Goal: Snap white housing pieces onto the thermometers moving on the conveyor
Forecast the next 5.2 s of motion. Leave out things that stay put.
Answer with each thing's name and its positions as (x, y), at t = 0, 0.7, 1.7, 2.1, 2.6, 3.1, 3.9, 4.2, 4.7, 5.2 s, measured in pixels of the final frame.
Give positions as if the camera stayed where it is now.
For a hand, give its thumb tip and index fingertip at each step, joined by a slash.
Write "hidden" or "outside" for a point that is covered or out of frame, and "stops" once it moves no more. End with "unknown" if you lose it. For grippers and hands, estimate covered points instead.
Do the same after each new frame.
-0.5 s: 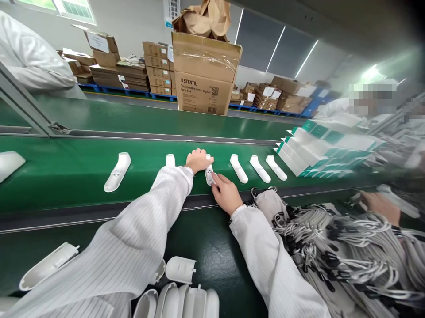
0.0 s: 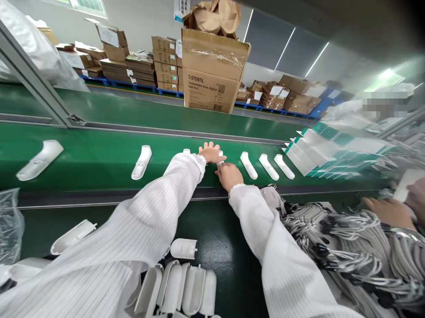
white battery cover: (183, 249) (207, 169) (220, 173) hidden hidden hidden hidden hidden hidden hidden
white battery cover: hidden hidden hidden (147, 250) (205, 174) (208, 174) hidden hidden hidden hidden
white battery cover: hidden hidden hidden hidden hidden hidden (162, 227) (169, 171) (174, 169) hidden
white thermometer: (220, 161) (263, 170) stops
white thermometer: (187, 152) (201, 170) (215, 168) (235, 170) stops
white thermometer: (141, 163) (141, 163) (171, 168) (185, 170) (194, 168) (204, 168) (266, 192) stops
white thermometer: (40, 160) (40, 160) (40, 160) (40, 160) (40, 160) (40, 160) (126, 168) (126, 166) (140, 165) (116, 172)
left hand: (225, 157)/(219, 150) (206, 154)/(202, 153) (221, 158)/(215, 154) (195, 155)/(190, 154) (204, 156)/(201, 151) (213, 156)/(209, 152) (160, 151)/(160, 152) (166, 151)/(164, 151) (175, 151)/(174, 152) (126, 143)/(127, 142)
right hand: (216, 173)/(215, 172) (214, 172)/(206, 165) (217, 181)/(216, 174) (155, 248)/(147, 247) (210, 174)/(204, 168) (209, 180)/(205, 173) (163, 216)/(154, 218) (175, 173)/(168, 165) (175, 178)/(171, 169) (125, 229)/(133, 225)

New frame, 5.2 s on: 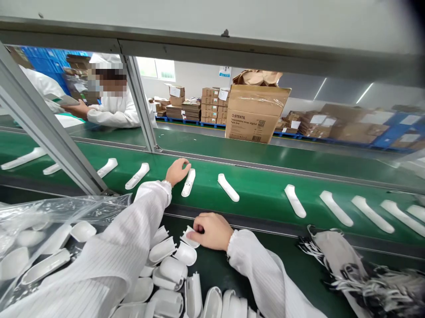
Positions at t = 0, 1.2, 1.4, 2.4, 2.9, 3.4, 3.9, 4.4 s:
white battery cover: (191, 237) (209, 189) (213, 190) hidden hidden hidden hidden hidden
white battery cover: hidden hidden hidden (211, 223) (230, 204) (241, 201) (239, 197) (241, 206)
white thermometer: (189, 182) (206, 183) (210, 186) (286, 194) stops
white thermometer: (137, 176) (137, 176) (137, 176) (137, 176) (137, 176) (137, 176) (137, 176) (217, 190)
left hand: (191, 165)/(190, 164) (212, 176)/(210, 173) (210, 188)/(209, 172) outside outside outside/(266, 298) (225, 208)/(226, 202) (220, 174)/(219, 176)
right hand: (190, 238)/(195, 236) (208, 198)/(206, 190) (207, 203)/(206, 194) (215, 218)/(209, 215) (234, 202)/(230, 196) (244, 198)/(241, 193) (244, 195)/(240, 191) (242, 208)/(236, 198)

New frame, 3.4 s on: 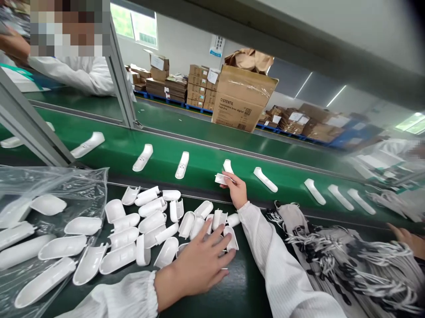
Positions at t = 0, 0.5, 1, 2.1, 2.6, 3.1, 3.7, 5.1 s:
white battery cover: hidden (230, 219) (230, 219) (230, 219) (239, 215) (207, 178) (208, 179) hidden
white thermometer: (182, 164) (182, 164) (200, 170) (219, 168) (290, 169) stops
white thermometer: (143, 157) (143, 157) (143, 157) (143, 157) (188, 164) (198, 166) (199, 165) (284, 167)
white thermometer: (88, 146) (88, 146) (88, 146) (88, 146) (88, 146) (88, 146) (88, 146) (182, 162)
left hand: (229, 272)/(236, 251) (207, 182)/(209, 179) (204, 156)/(202, 158) (218, 156)/(214, 152) (199, 161)/(196, 158) (204, 159)/(199, 160) (206, 159)/(201, 160) (199, 153)/(195, 154)
right hand: (225, 177)/(222, 173) (225, 175)/(222, 172) (222, 186)/(217, 178) (224, 182)/(221, 176) (240, 221)/(238, 212) (206, 179)/(208, 177) (212, 186)/(208, 180) (221, 221)/(214, 213)

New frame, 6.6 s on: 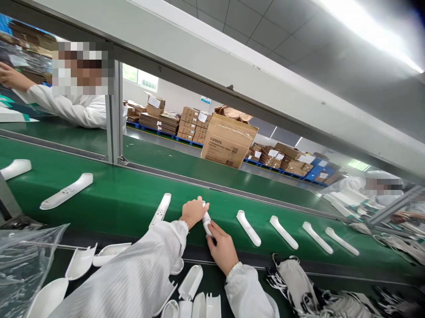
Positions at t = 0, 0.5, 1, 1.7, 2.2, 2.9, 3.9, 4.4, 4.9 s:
white battery cover: (209, 228) (218, 228) (227, 226) hidden hidden hidden hidden hidden hidden
white battery cover: hidden hidden hidden (196, 258) (216, 225) (217, 229) (238, 233) (238, 222) hidden
white thermometer: (207, 221) (218, 222) (227, 220) (299, 238) stops
white thermometer: (161, 210) (161, 210) (161, 210) (208, 220) (212, 221) (220, 222) (238, 226) (242, 219) (265, 234)
white thermometer: (67, 192) (67, 192) (67, 192) (67, 192) (67, 192) (67, 192) (67, 192) (67, 192) (200, 216)
left hand: (207, 204)/(201, 204) (215, 205)/(209, 206) (223, 207)/(217, 207) (201, 206)/(199, 203) (209, 208)/(208, 203) (216, 207)/(214, 206) (232, 211)/(230, 209) (238, 213)/(236, 212) (191, 193)/(189, 193)
right hand: (211, 235)/(206, 223) (222, 236)/(217, 223) (230, 236)/(224, 225) (200, 259)/(198, 248) (222, 225)/(216, 219) (217, 237)/(213, 227) (239, 237)/(239, 228) (238, 228)/(237, 223) (202, 265)/(196, 248)

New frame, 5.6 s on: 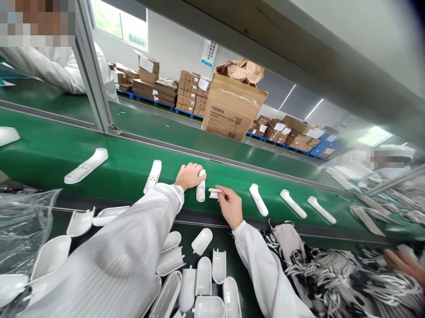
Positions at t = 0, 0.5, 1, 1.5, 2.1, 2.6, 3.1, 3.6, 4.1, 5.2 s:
white battery cover: (215, 193) (211, 193) (223, 199) hidden hidden hidden hidden hidden hidden hidden
white battery cover: (202, 240) (202, 240) (202, 240) (202, 240) (206, 190) (211, 190) hidden hidden hidden hidden
white battery cover: (219, 266) (219, 266) (219, 266) (219, 266) (219, 266) (219, 266) (221, 257) (212, 245) (201, 190) (215, 195)
white thermometer: (201, 186) (210, 187) (221, 192) (268, 195) stops
white thermometer: (153, 176) (153, 176) (153, 176) (153, 176) (200, 188) (211, 186) (258, 195) stops
white thermometer: (86, 166) (86, 166) (86, 166) (86, 166) (86, 166) (86, 166) (178, 179) (181, 182) (191, 183) (215, 188)
left hand: (204, 174)/(203, 172) (212, 176)/(211, 174) (221, 178)/(219, 176) (205, 167)/(202, 162) (203, 172)/(201, 173) (213, 174)/(210, 175) (179, 165)/(178, 161) (188, 169)/(186, 168) (197, 171)/(195, 171) (217, 175)/(215, 176)
right hand: (219, 192)/(214, 187) (210, 202)/(210, 192) (223, 206)/(221, 194) (214, 216)/(210, 209) (206, 193)/(203, 185) (207, 200)/(205, 192) (214, 270)/(215, 242) (218, 243)/(208, 238) (202, 191)/(198, 184) (214, 203)/(214, 192)

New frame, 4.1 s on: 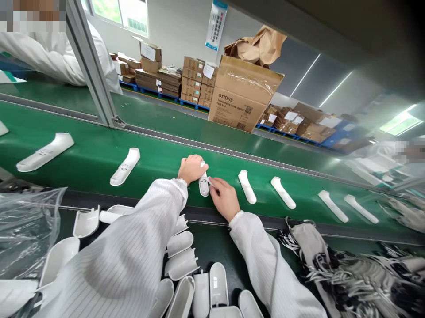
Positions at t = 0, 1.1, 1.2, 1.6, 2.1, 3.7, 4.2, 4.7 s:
white battery cover: (211, 185) (227, 190) (228, 190) hidden hidden hidden hidden hidden
white battery cover: hidden hidden hidden (196, 222) (201, 181) hidden hidden hidden
white battery cover: hidden hidden hidden (187, 243) (187, 243) hidden (147, 247) (208, 183)
white thermometer: (203, 180) (228, 184) (230, 185) (295, 199) stops
white thermometer: (125, 167) (125, 167) (125, 167) (125, 167) (180, 178) (226, 185) stops
white thermometer: (45, 153) (45, 153) (45, 153) (45, 153) (45, 153) (167, 173) (172, 180) (183, 181)
left hand: (205, 164)/(203, 164) (227, 169)/(224, 169) (228, 169)/(225, 169) (189, 149)/(187, 146) (187, 159)/(186, 160) (169, 151)/(165, 155) (179, 161)/(178, 163) (190, 163)/(189, 165)
right hand: (212, 186)/(207, 178) (225, 198)/(224, 187) (226, 197)/(226, 185) (195, 221)/(190, 219) (207, 186)/(197, 176) unknown

